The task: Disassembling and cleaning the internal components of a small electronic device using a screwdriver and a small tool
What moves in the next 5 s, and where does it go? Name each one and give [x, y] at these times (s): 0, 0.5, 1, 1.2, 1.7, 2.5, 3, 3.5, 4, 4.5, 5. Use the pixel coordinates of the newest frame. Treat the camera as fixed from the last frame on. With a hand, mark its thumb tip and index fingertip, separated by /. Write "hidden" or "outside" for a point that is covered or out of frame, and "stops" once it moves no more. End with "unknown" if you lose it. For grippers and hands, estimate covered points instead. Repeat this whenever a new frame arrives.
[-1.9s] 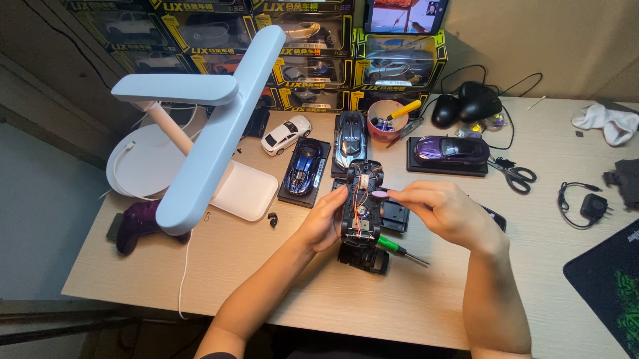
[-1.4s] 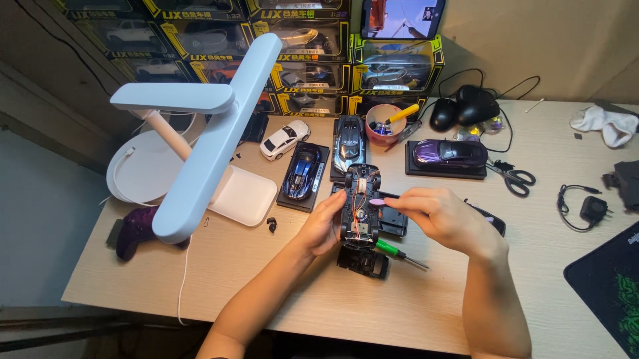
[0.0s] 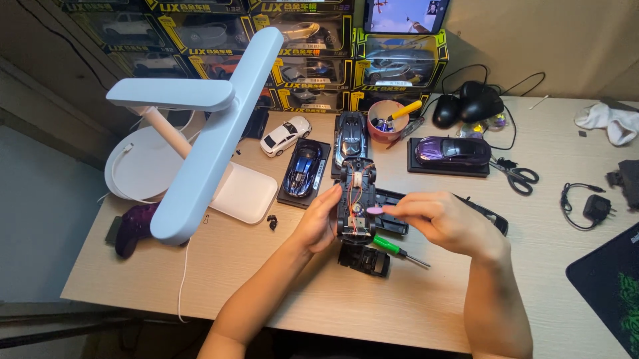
black toy car chassis with exposed wires: [356, 201] [359, 204] [356, 201] [358, 202] [356, 200] [358, 201] [360, 203] [369, 215] stops
purple toothbrush: [379, 210] [380, 194] [378, 207] [377, 201] [377, 203] [384, 207] [379, 216] [366, 202] [367, 215] [368, 229] [369, 214]
left hand: [340, 188]/[355, 184] [345, 190]/[364, 187] [338, 189]/[353, 184] [340, 189]/[357, 185] [339, 187]/[355, 183] [340, 191]/[353, 185] [341, 192]/[357, 186] [356, 223]/[370, 198] [360, 237]/[370, 196] stops
right hand: [398, 212]/[387, 218] [397, 198]/[386, 203] [395, 211]/[384, 215] [395, 204]/[384, 209] [394, 206]/[383, 211] [401, 208]/[389, 213] [397, 218]/[388, 224] [378, 203]/[378, 209] [382, 215]/[382, 223] [381, 229]/[385, 233] [383, 216]/[385, 220]

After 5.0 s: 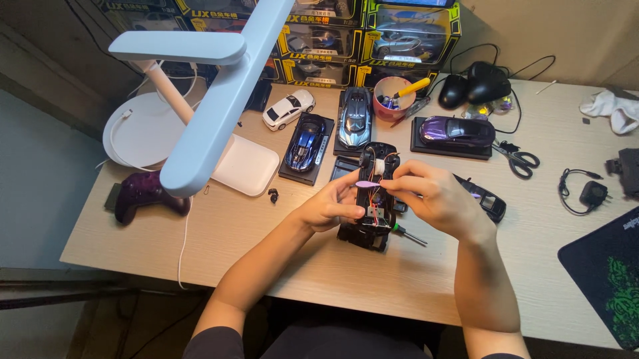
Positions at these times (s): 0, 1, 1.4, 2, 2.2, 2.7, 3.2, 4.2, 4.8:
purple toothbrush: [373, 184] [375, 180] [374, 192] [376, 184] [373, 194] [374, 200] [376, 194] [378, 182] [379, 179]
right hand: [388, 187]/[389, 191] [388, 182]/[388, 187] [388, 194]/[391, 199] [391, 186]/[392, 190] [388, 195]/[391, 201] [388, 201]/[392, 205] [390, 195]/[394, 200] [392, 185]/[393, 190] [393, 182]/[392, 185]

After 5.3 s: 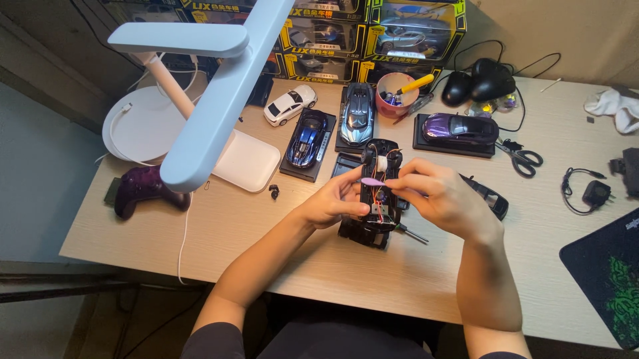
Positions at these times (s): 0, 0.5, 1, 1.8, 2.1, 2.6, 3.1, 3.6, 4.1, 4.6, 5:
black toy car chassis with exposed wires: [379, 186] [378, 184] [380, 187] [376, 201] stops
purple toothbrush: [378, 182] [377, 190] [379, 190] [402, 153] [406, 154] [405, 159] [403, 159] stops
left hand: [372, 210]/[383, 164] [371, 207]/[382, 162] [371, 214]/[383, 168] [367, 191]/[380, 187] stops
right hand: [391, 186]/[393, 190] [390, 193]/[393, 197] [391, 192]/[395, 196] [417, 157]/[413, 157] [422, 158]/[418, 160] [419, 163]/[415, 165] [417, 164]/[414, 166] stops

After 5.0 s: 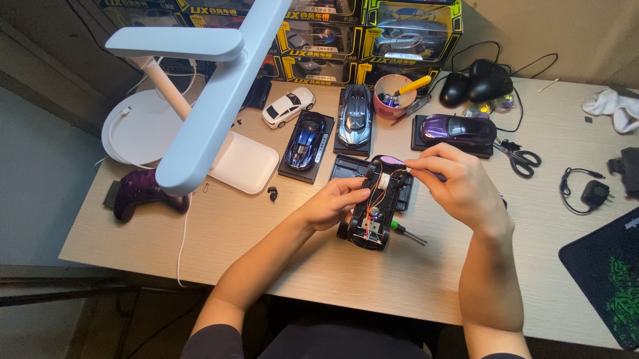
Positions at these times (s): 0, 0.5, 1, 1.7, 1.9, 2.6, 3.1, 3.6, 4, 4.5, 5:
black toy car chassis with exposed wires: [375, 202] [376, 203] [375, 203] [377, 205] [377, 206] [374, 203] [377, 205] [375, 203] [368, 180] [364, 177] [363, 178]
purple toothbrush: [397, 162] [398, 161] [405, 163] [399, 165] [403, 167] [405, 165] [405, 166] [408, 167] [425, 153] [388, 182] [389, 190]
left hand: [366, 193]/[378, 189] [366, 193]/[378, 189] [366, 192]/[379, 188] [368, 195]/[379, 193] [368, 196]/[381, 192] [363, 191]/[376, 189] [367, 194]/[379, 191] [364, 193]/[376, 189] [357, 174]/[369, 169] [351, 169]/[361, 160] [350, 170]/[361, 160]
right hand: [411, 166]/[409, 168] [411, 167]/[410, 168] [420, 169]/[418, 171] [413, 173]/[410, 174] [420, 175]/[418, 175] [420, 174]/[418, 173] [422, 175]/[419, 175] [424, 175]/[422, 176] [440, 165]/[436, 155] [402, 186]/[402, 189] [404, 193]/[405, 197]

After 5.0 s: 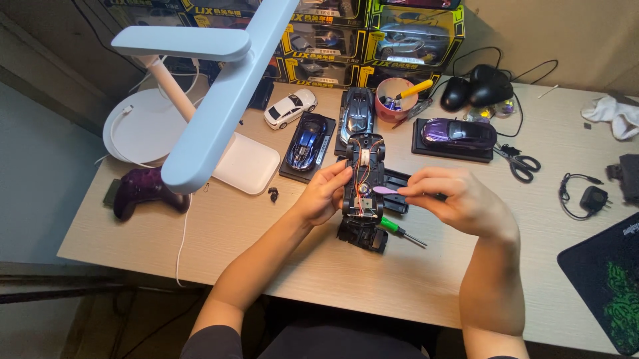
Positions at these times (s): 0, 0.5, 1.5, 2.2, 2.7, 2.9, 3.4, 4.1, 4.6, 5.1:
black toy car chassis with exposed wires: [364, 179] [368, 186] [367, 185] [374, 189] [378, 195] [379, 195] [380, 195] [378, 209] stops
purple toothbrush: [390, 191] [396, 176] [392, 190] [372, 186] [372, 209] [377, 190] [377, 199] [405, 161] [410, 165] [407, 168]
left hand: [351, 172]/[362, 162] [356, 179]/[367, 170] [355, 177]/[367, 169] [356, 174]/[374, 168] [360, 180]/[377, 176] [359, 180]/[377, 177] [360, 180]/[379, 178] [363, 188]/[377, 192] [367, 189]/[374, 200] [368, 191]/[376, 201]
right hand: [405, 195]/[406, 199] [410, 182]/[409, 187] [407, 195]/[405, 199] [387, 190]/[387, 194] [387, 209]/[388, 213] [391, 192]/[390, 198] [392, 203]/[392, 205] [420, 167]/[413, 166] [425, 176]/[418, 166] [423, 178]/[415, 169]

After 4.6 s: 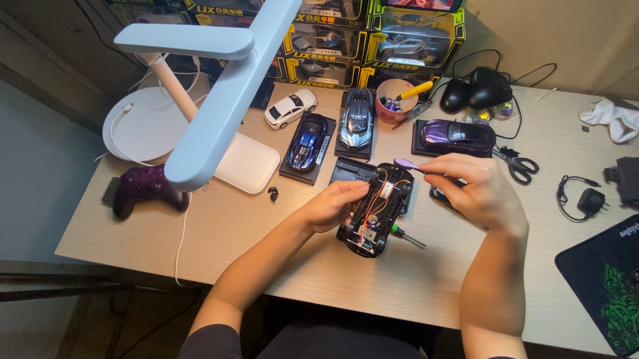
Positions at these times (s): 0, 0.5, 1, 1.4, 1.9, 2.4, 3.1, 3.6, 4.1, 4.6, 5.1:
left hand: [368, 190]/[375, 200] [369, 192]/[377, 201] [365, 189]/[379, 190] [365, 188]/[379, 192] [368, 190]/[377, 201] [368, 191]/[378, 199] [365, 188]/[378, 189] stops
right hand: [427, 177]/[419, 167] [424, 179]/[417, 170] [420, 179]/[414, 179] [425, 171]/[418, 169] [436, 167]/[431, 160] [423, 168]/[419, 161] [429, 161]/[425, 163] [421, 171]/[418, 174] [440, 171]/[435, 174] [423, 172]/[417, 175] [423, 176]/[417, 178]

